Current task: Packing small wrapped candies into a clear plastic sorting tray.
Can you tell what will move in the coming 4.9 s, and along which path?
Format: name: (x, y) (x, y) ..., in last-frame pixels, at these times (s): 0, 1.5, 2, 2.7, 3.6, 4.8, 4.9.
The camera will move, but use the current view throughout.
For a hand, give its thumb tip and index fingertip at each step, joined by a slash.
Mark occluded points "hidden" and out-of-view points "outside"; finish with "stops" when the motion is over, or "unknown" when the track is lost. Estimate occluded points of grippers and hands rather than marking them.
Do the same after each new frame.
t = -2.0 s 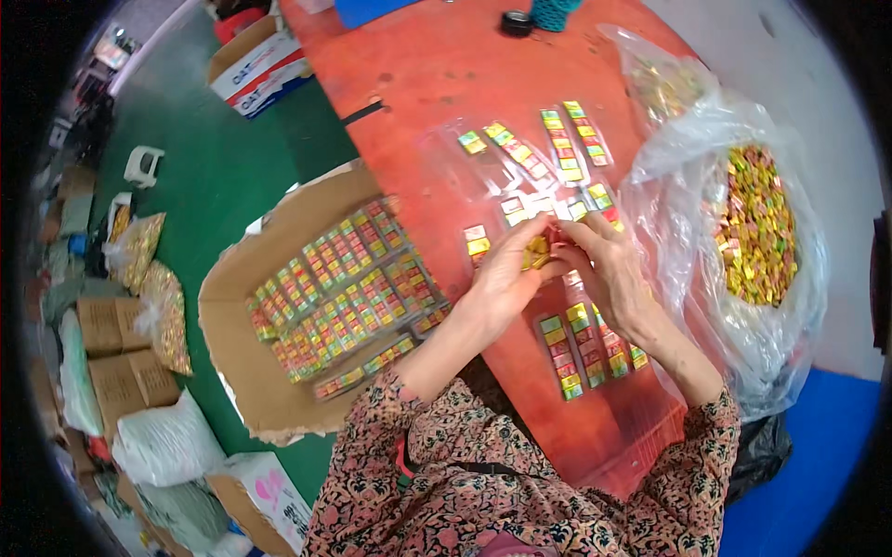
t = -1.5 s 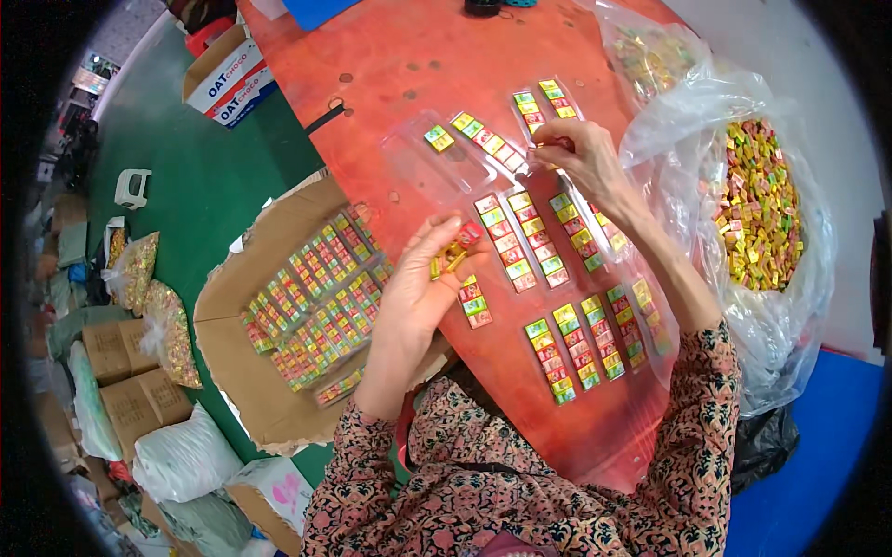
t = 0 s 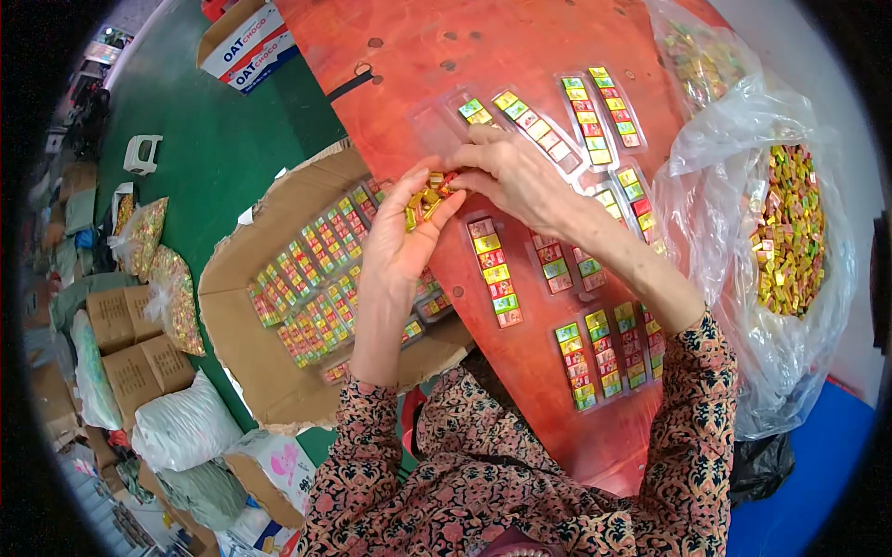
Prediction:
small handful of gold-wrapped candies: (426, 201) (396, 182) (399, 178) (402, 171) stops
left hand: (414, 172)/(427, 161) (386, 153)/(410, 144) (387, 154)/(411, 140) (393, 145)/(418, 136) stops
right hand: (466, 172)/(457, 158) (538, 95)/(533, 88) (505, 81)/(503, 75) (481, 91)/(478, 78) (485, 102)/(485, 94) (508, 119)/(504, 103) (510, 143)/(503, 116)

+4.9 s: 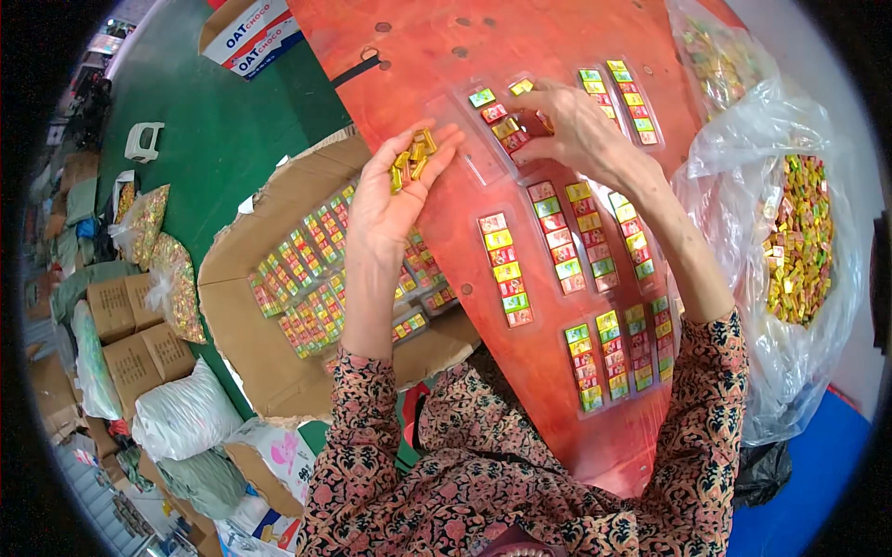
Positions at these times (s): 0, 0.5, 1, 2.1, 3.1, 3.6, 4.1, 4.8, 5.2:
small handful of gold-wrapped candies: (411, 159) (421, 159) (434, 158) (411, 162) (410, 174) (374, 194) (678, 188) hidden hidden
large clear plastic bag of candies: (783, 251) (783, 251) (783, 251) (783, 251) (783, 251) (783, 251) (783, 251) (764, 244) (766, 239)
yellow wrapped candy: hidden hidden (468, 113) (475, 94) stops
left hand: (406, 134)/(430, 126) (414, 130)/(440, 123) (429, 124)/(451, 119) (409, 130)/(434, 126) (394, 136)/(430, 126) (382, 161)/(395, 148) (684, 144)/(700, 165) (740, 129)/(735, 90) (738, 58)/(733, 43)
right hand: (523, 134)/(516, 105) (509, 124)/(501, 97) (474, 103)/(471, 98) (483, 83)/(483, 78) (438, 158)/(431, 133) (420, 196)/(430, 172) (796, 278)/(809, 266) (784, 177)/(799, 170) (779, 210)/(784, 202)

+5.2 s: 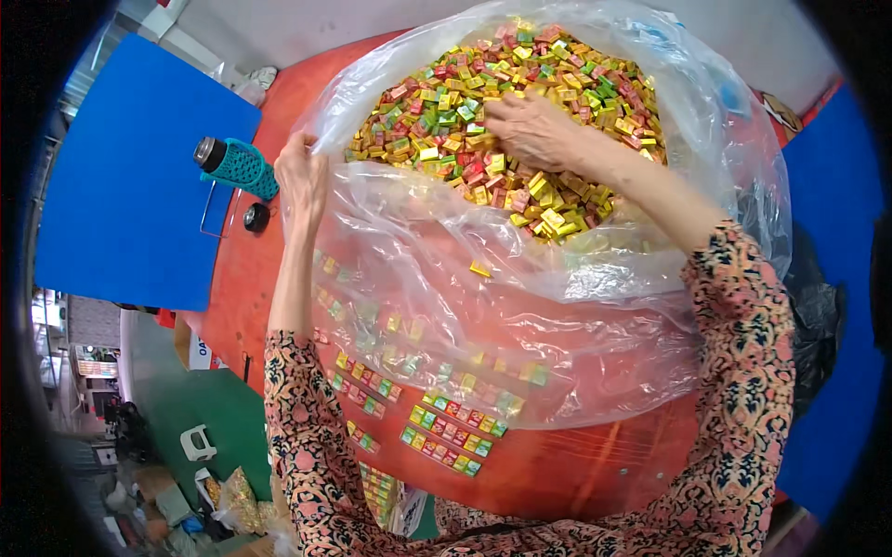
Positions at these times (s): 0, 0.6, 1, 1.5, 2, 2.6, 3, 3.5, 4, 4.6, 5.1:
large clear plastic bag of candies: (523, 181) (536, 166) (530, 160) stops
large handful of red and gold candies: hidden hidden hidden hidden (455, 165) (413, 197) (391, 291) (364, 399) (332, 453) (321, 444) (309, 436)
red wrapped candy: hidden hidden hidden hidden hidden hidden hidden hidden hidden (305, 348) (267, 337)
left hand: (321, 147)/(316, 137) (409, 109)/(402, 84) (473, 136)/(463, 148) (426, 128)/(450, 126) (428, 134)/(455, 132) (378, 174)/(406, 151) (356, 264)/(382, 245) (339, 373)/(357, 363) (312, 439)/(316, 428) (300, 434)/(304, 423) (289, 425)/(293, 415)
right hand: (512, 137)/(505, 126) (451, 204)/(438, 182) (534, 158)/(525, 112) (451, 170)/(448, 137) (466, 127)/(441, 109) (489, 143)/(481, 131) (494, 145)/(494, 141) (481, 142)/(477, 135) (469, 139)/(475, 131) (293, 343)/(301, 336) (259, 336)/(265, 332)

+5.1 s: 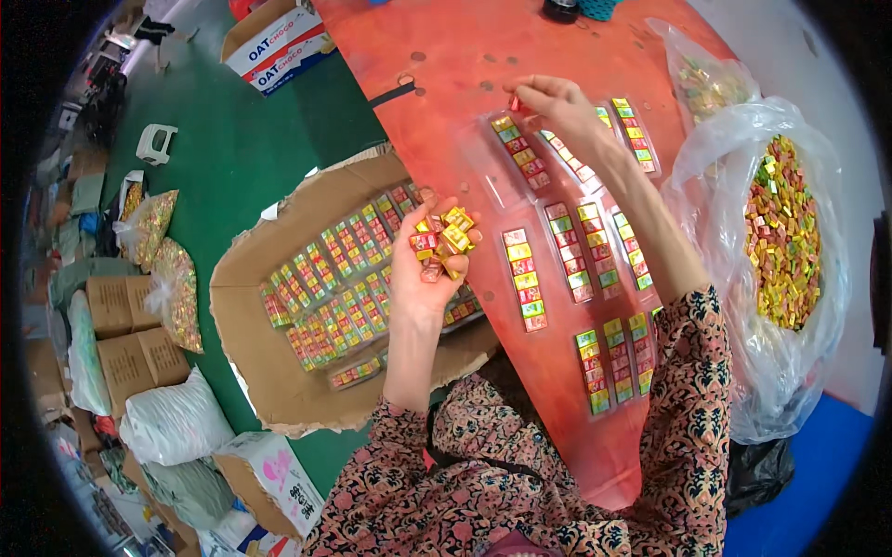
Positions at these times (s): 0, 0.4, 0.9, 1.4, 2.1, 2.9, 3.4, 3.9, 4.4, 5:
large handful of red and gold candies: (442, 240) (455, 222) (455, 227) (449, 228) (452, 229) (437, 240) (451, 229) stops
yellow wrapped candy: hidden hidden (523, 104) (539, 109) (466, 192) hidden hidden hidden hidden hidden
red wrapped candy: (516, 103) hidden hidden hidden (508, 172) hidden hidden hidden hidden hidden
pink wrapped candy: hidden hidden hidden hidden hidden hidden (509, 110) (498, 119) stops
left hand: (423, 203)/(451, 199) (433, 186)/(466, 183) (435, 189)/(468, 187) (429, 190)/(464, 186) (432, 189)/(467, 182) (431, 186)/(454, 186) (430, 190)/(466, 186) stops
right hand: (519, 93)/(509, 94) (489, 153)/(481, 160) (526, 103)/(526, 107) (548, 103)/(545, 99) (476, 183)/(476, 177) (479, 235)/(479, 225) (522, 100)/(521, 96) (505, 110)/(506, 103) (511, 108)/(509, 103) (508, 115)/(510, 108)

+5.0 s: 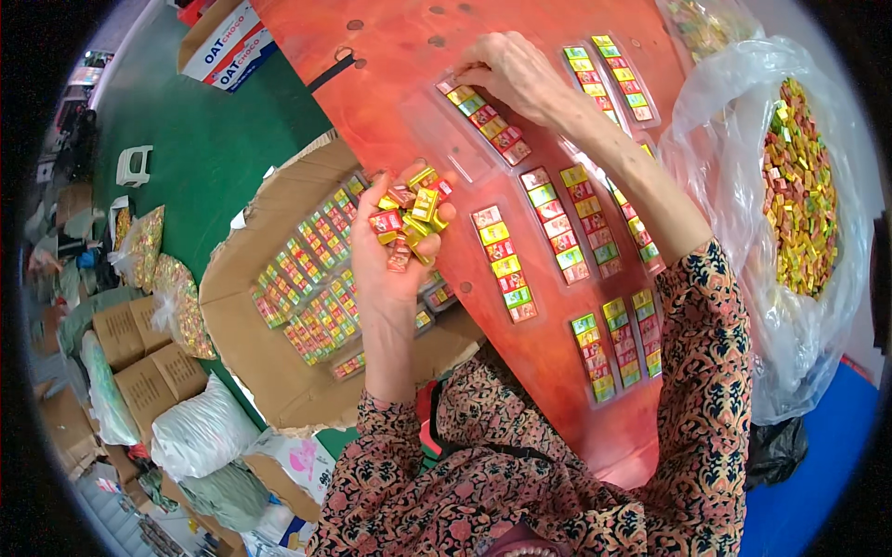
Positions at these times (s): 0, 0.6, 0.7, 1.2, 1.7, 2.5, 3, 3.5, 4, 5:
large handful of red and gold candies: (407, 213) (413, 213) (418, 212) (423, 212) stops
pink wrapped candy: (449, 85) (449, 83) (449, 83) (449, 83) (441, 85) (445, 83) (444, 83) (476, 61) (465, 76) (479, 104)
left hand: (379, 176)/(420, 162) (383, 176)/(422, 164) (389, 173)/(429, 164) (391, 176)/(430, 166) stops
right hand: (465, 72)/(467, 63) (524, 144)/(523, 138) (523, 144)/(522, 135) (506, 127)/(506, 116) (454, 87)/(457, 72) (447, 75)/(445, 48) (451, 78)/(453, 55) (468, 57)/(470, 44) (467, 78)/(478, 75) (482, 107)/(489, 99)

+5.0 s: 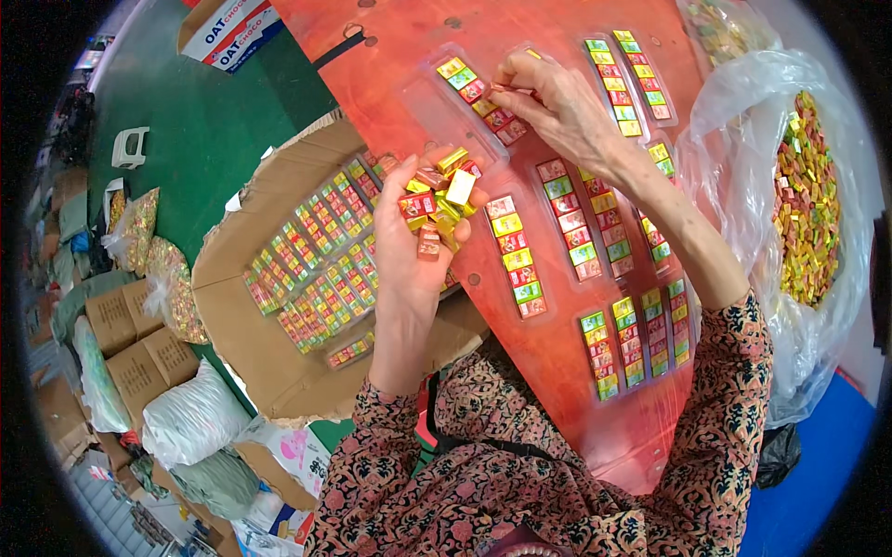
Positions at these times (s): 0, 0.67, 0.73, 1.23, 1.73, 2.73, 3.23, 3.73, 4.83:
pink wrapped candy: (498, 89) (492, 108) (493, 107) hidden hidden hidden hidden hidden hidden
right hand: (501, 92)/(507, 84) (502, 114)/(508, 109) (505, 113)/(509, 106) (493, 97)/(493, 87) (502, 97)/(498, 87) (513, 130)/(511, 120) (544, 98)/(532, 115) (467, 194)/(460, 167) (468, 162)/(466, 155)

